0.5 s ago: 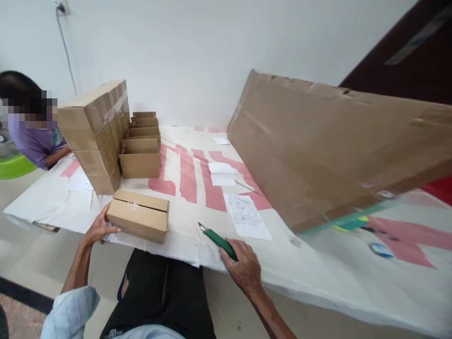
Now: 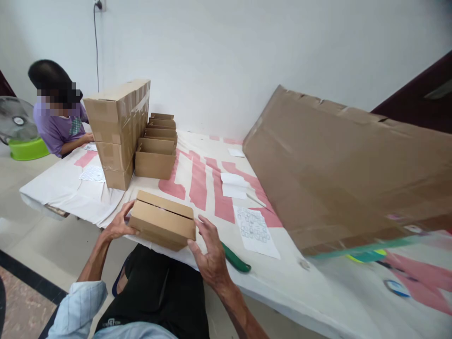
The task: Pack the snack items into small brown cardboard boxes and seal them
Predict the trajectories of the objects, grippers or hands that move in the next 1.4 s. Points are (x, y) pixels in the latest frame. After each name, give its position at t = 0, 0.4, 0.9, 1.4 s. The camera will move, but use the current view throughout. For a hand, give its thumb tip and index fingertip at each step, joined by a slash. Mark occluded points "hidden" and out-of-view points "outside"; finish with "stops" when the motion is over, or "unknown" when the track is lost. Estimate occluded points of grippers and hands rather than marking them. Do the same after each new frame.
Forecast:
small brown cardboard box: (162, 220) (177, 222) (186, 224) (186, 229)
left hand: (141, 231)/(139, 200) (162, 242)/(155, 200) (176, 244)/(170, 198) (182, 246)/(178, 199)
right hand: (194, 239)/(196, 222) (211, 241)/(207, 225) (205, 216)/(197, 212) (184, 212)/(185, 220)

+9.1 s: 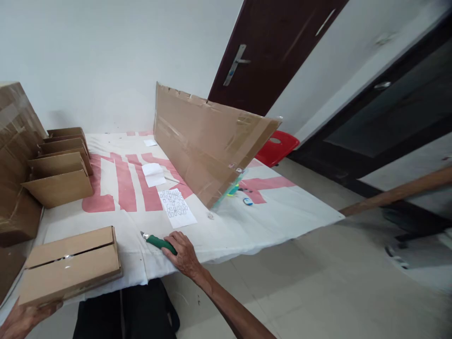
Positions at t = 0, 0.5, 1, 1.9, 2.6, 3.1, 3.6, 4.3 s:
small brown cardboard box: hidden hidden (75, 265) (82, 263) (94, 272) (95, 275) (86, 286) (83, 290)
green utility knife: (160, 243) (159, 243) (159, 244) (160, 247) (157, 270) (158, 258) (158, 250) (70, 282)
right hand: (164, 248)/(163, 244) (163, 246)/(163, 243) (163, 248)/(163, 243) (165, 248)/(163, 244) (133, 268)/(127, 255) (129, 273)/(123, 260) (163, 255)/(163, 250) (76, 272)/(81, 278)

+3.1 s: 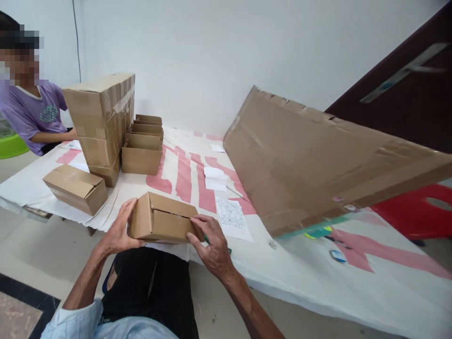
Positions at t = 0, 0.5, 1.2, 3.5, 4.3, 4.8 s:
small brown cardboard box: (164, 219) (154, 223) (153, 224) (156, 222) stops
green utility knife: (211, 237) (206, 235) (160, 210) (223, 248) stops
left hand: (143, 242)/(137, 198) (134, 236)/(123, 202) (135, 239)/(126, 216) (132, 237)/(130, 207) (140, 232)/(136, 199) (142, 230)/(139, 198)
right hand: (191, 231)/(188, 219) (211, 240)/(209, 238) (164, 207)/(162, 213) (174, 251)/(164, 253) (167, 225)/(172, 217) (160, 215)/(156, 217)

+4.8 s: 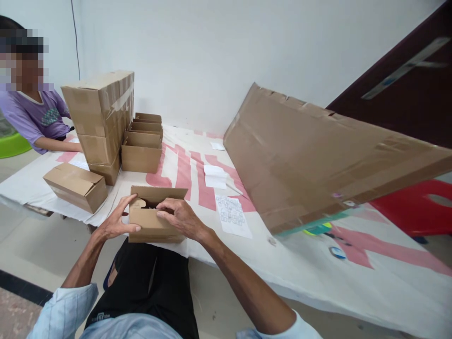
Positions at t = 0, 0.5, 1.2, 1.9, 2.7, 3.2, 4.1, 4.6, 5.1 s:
left hand: (141, 227)/(138, 196) (141, 226)/(138, 194) (137, 223)/(138, 193) (142, 235)/(137, 192) (140, 227)/(139, 195) (134, 224)/(129, 194) (120, 208)/(121, 196) (135, 235)/(129, 199) unknown
right hand: (159, 212)/(156, 214) (161, 209)/(157, 215) (166, 232)/(163, 237) (168, 249)/(157, 244) (178, 218)/(180, 219) (189, 216)/(190, 212) (191, 215)/(192, 214) (175, 223)/(176, 221) (174, 213)/(176, 220)

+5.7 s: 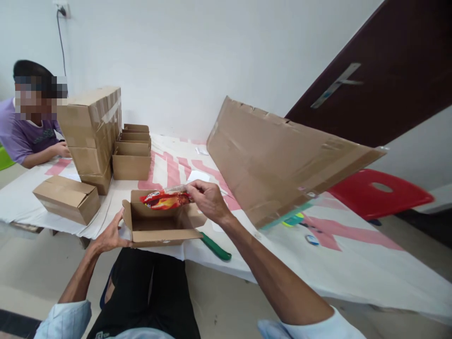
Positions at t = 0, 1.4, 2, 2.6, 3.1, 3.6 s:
red snack packet: (167, 198) (156, 174) (161, 149) (135, 172) (133, 177) (145, 153)
right hand: (186, 186)/(187, 195) (165, 174)/(167, 180) (173, 153)/(173, 157) (188, 191)/(186, 189) (193, 212)/(197, 200) (188, 218)/(187, 216)

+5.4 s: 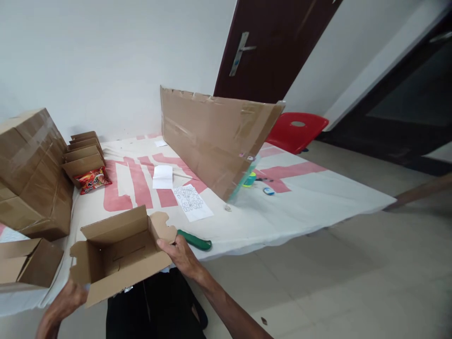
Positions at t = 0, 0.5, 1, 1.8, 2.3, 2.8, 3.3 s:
small brown cardboard box: (121, 254) (123, 265) (123, 258) (85, 189) (88, 180) stops
right hand: (157, 241)/(157, 245) (160, 249)/(159, 252) (157, 248)/(161, 257) (109, 192)/(110, 197) (180, 216)/(176, 216) (207, 220)/(203, 215) (194, 202)/(191, 201)

